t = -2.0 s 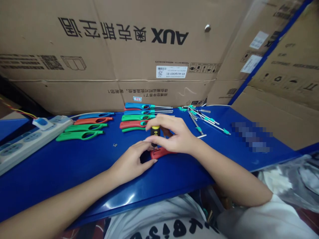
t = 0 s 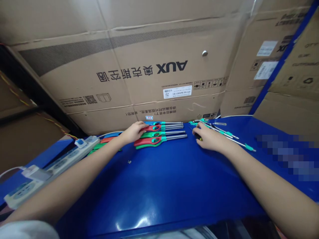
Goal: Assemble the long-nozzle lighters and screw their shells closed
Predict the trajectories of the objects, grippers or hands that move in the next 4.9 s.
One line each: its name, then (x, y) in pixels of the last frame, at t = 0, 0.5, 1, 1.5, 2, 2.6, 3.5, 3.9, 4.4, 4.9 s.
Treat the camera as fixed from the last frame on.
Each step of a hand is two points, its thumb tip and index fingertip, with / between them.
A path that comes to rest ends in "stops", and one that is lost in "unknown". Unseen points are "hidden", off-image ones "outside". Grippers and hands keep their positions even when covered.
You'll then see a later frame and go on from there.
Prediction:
blue lighter shell: (112, 135) (112, 135) (121, 134) (115, 130) (119, 133) stops
red lighter shell half (base): (107, 140) (107, 140) (107, 140) (107, 140) (107, 140) (118, 139) (154, 168) (163, 171) (164, 176) (159, 173)
metal nozzle with wired igniter: hidden hidden hidden hidden hidden hidden hidden hidden (212, 133) (203, 116)
left hand: (146, 130)/(150, 127) (127, 126)/(128, 126) (120, 138)/(121, 137) (116, 131)/(116, 131) (121, 135)/(122, 133) (124, 138)/(124, 135) (162, 176)/(162, 158) (152, 169)/(155, 158) (162, 190)/(161, 176) (153, 180)/(154, 173)
right hand: (197, 139)/(193, 136) (191, 135)/(188, 135) (186, 142)/(182, 141) (182, 142)/(178, 142) (182, 144)/(178, 144) (182, 144)/(179, 145) (171, 163)/(175, 163) (175, 162)/(181, 165) (206, 136)/(212, 137) (205, 121)/(205, 120)

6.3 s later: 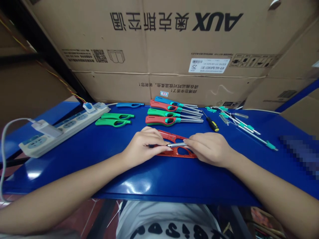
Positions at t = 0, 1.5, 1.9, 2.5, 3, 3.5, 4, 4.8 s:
red lighter shell half (base): (175, 152) (175, 152) (175, 152) (175, 152) (175, 152) (175, 152) (175, 152) (182, 156)
metal nozzle with wired igniter: (183, 144) (188, 137) (187, 139) (184, 143) (182, 145) (176, 147) (187, 142) (198, 153)
left hand: (170, 150)/(171, 149) (170, 142)/(174, 133) (168, 141)/(174, 137) (170, 149)/(174, 147) (171, 151)/(174, 149) (173, 150)/(172, 148) (169, 143)/(172, 139) (171, 151)/(177, 149)
right hand: (189, 145)/(185, 143) (192, 139)/(191, 138) (190, 142)/(189, 140) (186, 145)/(185, 145) (186, 147)/(185, 148) (190, 150)/(169, 146) (189, 146)/(178, 142) (199, 157)/(188, 155)

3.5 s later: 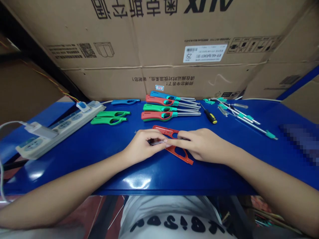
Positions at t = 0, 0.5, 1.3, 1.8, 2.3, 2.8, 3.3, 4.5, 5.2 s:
metal nozzle with wired igniter: (172, 141) (183, 136) (194, 147) (194, 148) (193, 143) (194, 142) (193, 143) (191, 149) (192, 148)
left hand: (169, 145)/(169, 143) (165, 138)/(168, 133) (168, 146)/(174, 144) (167, 149)/(173, 146) (167, 149)/(170, 148) (168, 148)/(168, 148) (168, 148)/(171, 145) (167, 151)/(168, 151) (168, 151)/(169, 150)
right hand: (187, 144)/(165, 141) (186, 140)/(175, 136) (196, 150)/(185, 149) (197, 151)/(187, 151) (197, 147)/(186, 145) (197, 146)/(186, 145) (195, 146)/(185, 146) (200, 146)/(200, 153) (195, 151)/(196, 152)

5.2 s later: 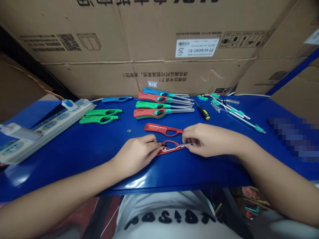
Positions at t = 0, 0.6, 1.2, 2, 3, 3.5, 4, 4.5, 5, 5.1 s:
metal nozzle with wired igniter: (185, 145) (185, 144) (185, 144) (185, 146) (182, 143) (177, 145) (173, 150) (183, 141) (185, 151) (185, 151)
left hand: (161, 149)/(163, 148) (161, 147)/(163, 147) (161, 147)/(163, 147) (160, 147)/(163, 148) (160, 146)/(164, 144) (161, 151)/(169, 142) (166, 150)/(170, 149) (162, 144)/(165, 143) (159, 150)/(167, 148) (159, 150)/(167, 148)
right hand: (188, 147)/(189, 148) (184, 146)/(188, 148) (188, 148)/(188, 149) (189, 147)/(184, 148) (186, 145)/(177, 146) (179, 149)/(168, 137) (172, 154)/(167, 141) (185, 148)/(184, 143) (187, 159)/(190, 153) (186, 161)/(190, 152)

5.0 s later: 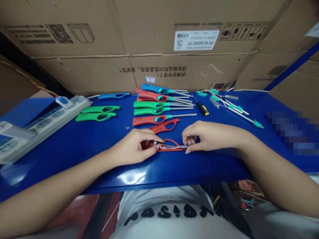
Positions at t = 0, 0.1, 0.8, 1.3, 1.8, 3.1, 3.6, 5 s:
metal nozzle with wired igniter: (184, 147) (184, 147) (182, 143) (182, 142) (182, 142) (181, 141) (172, 142) (175, 143)
left hand: (158, 146)/(166, 144) (158, 147)/(166, 145) (160, 146)/(165, 145) (159, 146)/(164, 145) (159, 144)/(163, 144) (158, 142)/(159, 142) stops
right hand: (186, 155)/(189, 149) (185, 157)/(189, 148) (184, 145)/(188, 148) (185, 141)/(186, 146) (186, 141)/(183, 146) (181, 146)/(171, 143) (174, 146)/(173, 145) (177, 147)/(175, 149)

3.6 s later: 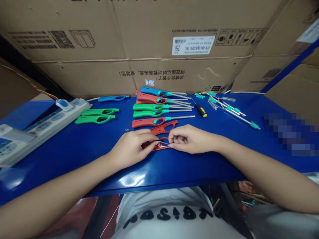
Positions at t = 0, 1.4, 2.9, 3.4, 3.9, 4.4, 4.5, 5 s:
metal nozzle with wired igniter: (171, 144) (174, 145) (174, 140) (174, 140) (177, 139) (186, 137) (186, 137) (195, 140)
left hand: (157, 143)/(159, 143) (155, 144)/(158, 144) (154, 143)/(155, 143) (155, 142)/(155, 143) (158, 150)/(164, 143) (160, 149)/(166, 144) (160, 148)/(166, 145) (155, 143)/(164, 139)
right hand: (173, 147)/(172, 147) (176, 148)/(174, 151) (173, 146)/(173, 146) (175, 146)/(172, 147) (171, 143)/(176, 146) (170, 141)/(169, 144) (170, 139)/(169, 141) (209, 101)/(213, 99)

